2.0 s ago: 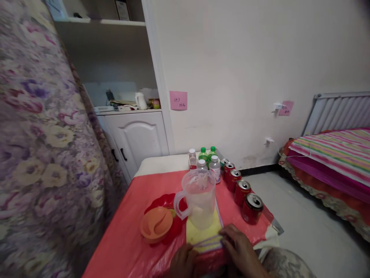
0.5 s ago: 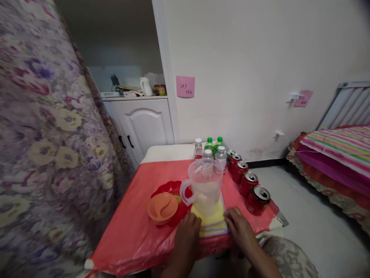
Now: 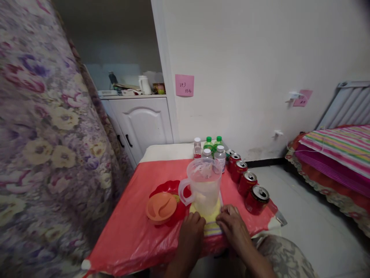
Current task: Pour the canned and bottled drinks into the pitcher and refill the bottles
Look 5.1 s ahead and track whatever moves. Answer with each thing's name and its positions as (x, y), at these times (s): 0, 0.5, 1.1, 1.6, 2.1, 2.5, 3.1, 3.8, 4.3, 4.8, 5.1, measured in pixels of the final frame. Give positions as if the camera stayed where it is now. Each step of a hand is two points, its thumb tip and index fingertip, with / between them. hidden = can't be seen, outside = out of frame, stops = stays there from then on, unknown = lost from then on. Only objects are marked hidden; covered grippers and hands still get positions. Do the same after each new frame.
left hand: (203, 225)/(204, 229) (204, 225)/(206, 228) (208, 226)/(209, 229) (211, 225)/(213, 228) (210, 225)/(212, 228) (212, 225)/(214, 228) (211, 226)/(214, 229) (211, 227)/(214, 230) (211, 233)/(216, 233) (197, 238)/(205, 234) (193, 237)/(201, 233)
right hand: (220, 222)/(216, 223) (221, 221)/(217, 225) (224, 220)/(220, 224) (225, 221)/(220, 223) (227, 212)/(224, 214) (226, 211)/(226, 216) (225, 207)/(226, 213) (225, 205)/(224, 210) (226, 212)/(226, 213) (228, 221)/(224, 220) (229, 223)/(226, 224)

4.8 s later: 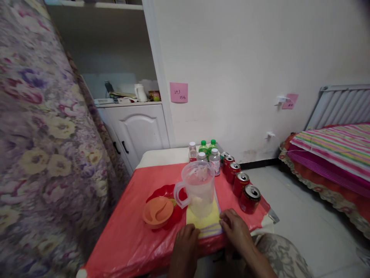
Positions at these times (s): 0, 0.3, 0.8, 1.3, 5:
red drink can with dark rim and yellow lettering: (250, 198) (250, 198) (250, 198) (250, 198) (229, 201)
left hand: (194, 241)/(202, 236) (190, 240)/(198, 235) (187, 245)/(197, 235) (187, 245)/(197, 237) unknown
right hand: (224, 222)/(220, 221) (225, 224)/(223, 224) (233, 227)/(231, 228) (232, 229)/(227, 226) (225, 209)/(230, 194)

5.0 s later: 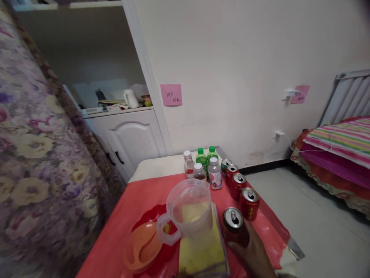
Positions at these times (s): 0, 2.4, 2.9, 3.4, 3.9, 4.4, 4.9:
red drink can with dark rim and yellow lettering: (235, 228) (234, 219) (228, 217) (225, 205) (222, 200) (220, 194) (216, 192)
right hand: (230, 239)/(235, 217) (229, 238)/(241, 203) (223, 236)/(232, 204) (222, 223)/(230, 194) (226, 219)/(226, 188) (227, 212)/(223, 184) (225, 206)/(221, 181)

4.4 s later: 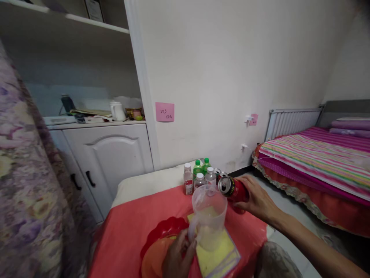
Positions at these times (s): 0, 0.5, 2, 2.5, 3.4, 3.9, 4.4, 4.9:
red drink can with dark rim and yellow lettering: (233, 189) (230, 188) (225, 186) (223, 184) (223, 183) (223, 180) stops
left hand: (195, 240)/(195, 236) (193, 244)/(193, 238) (192, 250)/(191, 235) (191, 250)/(190, 236) stops
right hand: (238, 202)/(233, 182) (237, 197)/(231, 181) (230, 192)/(224, 177) (229, 189)/(221, 174) (230, 188)/(222, 174) (233, 183)/(223, 171) stops

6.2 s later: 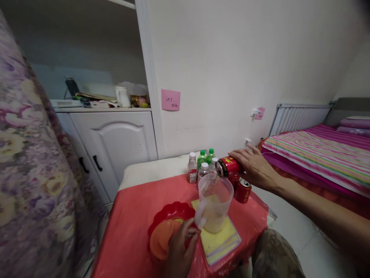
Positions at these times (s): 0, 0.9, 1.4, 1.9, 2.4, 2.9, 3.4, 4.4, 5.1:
red drink can with dark rim and yellow lettering: (228, 167) (229, 166) (227, 168) (226, 169) (221, 173) (220, 176) (221, 178) (225, 176) (226, 176)
right hand: (240, 168)/(229, 156) (239, 166)/(228, 156) (236, 165)/(226, 158) (235, 163)/(224, 158) (230, 165)/(216, 162) (225, 170)/(213, 165) (227, 173)/(215, 167) (235, 169)/(220, 165) (235, 170)/(220, 165)

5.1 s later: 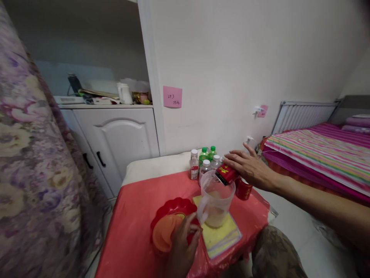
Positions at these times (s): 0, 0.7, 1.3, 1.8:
red drink can with dark rim and yellow lettering: (227, 172) (228, 172) (233, 171) (257, 191)
left hand: (198, 229)/(198, 215) (198, 230)/(197, 215) (198, 230)/(196, 215) (189, 222)/(187, 209)
right hand: (237, 166)/(221, 161) (237, 166)/(223, 161) (238, 177)/(230, 160) (265, 208)/(247, 184)

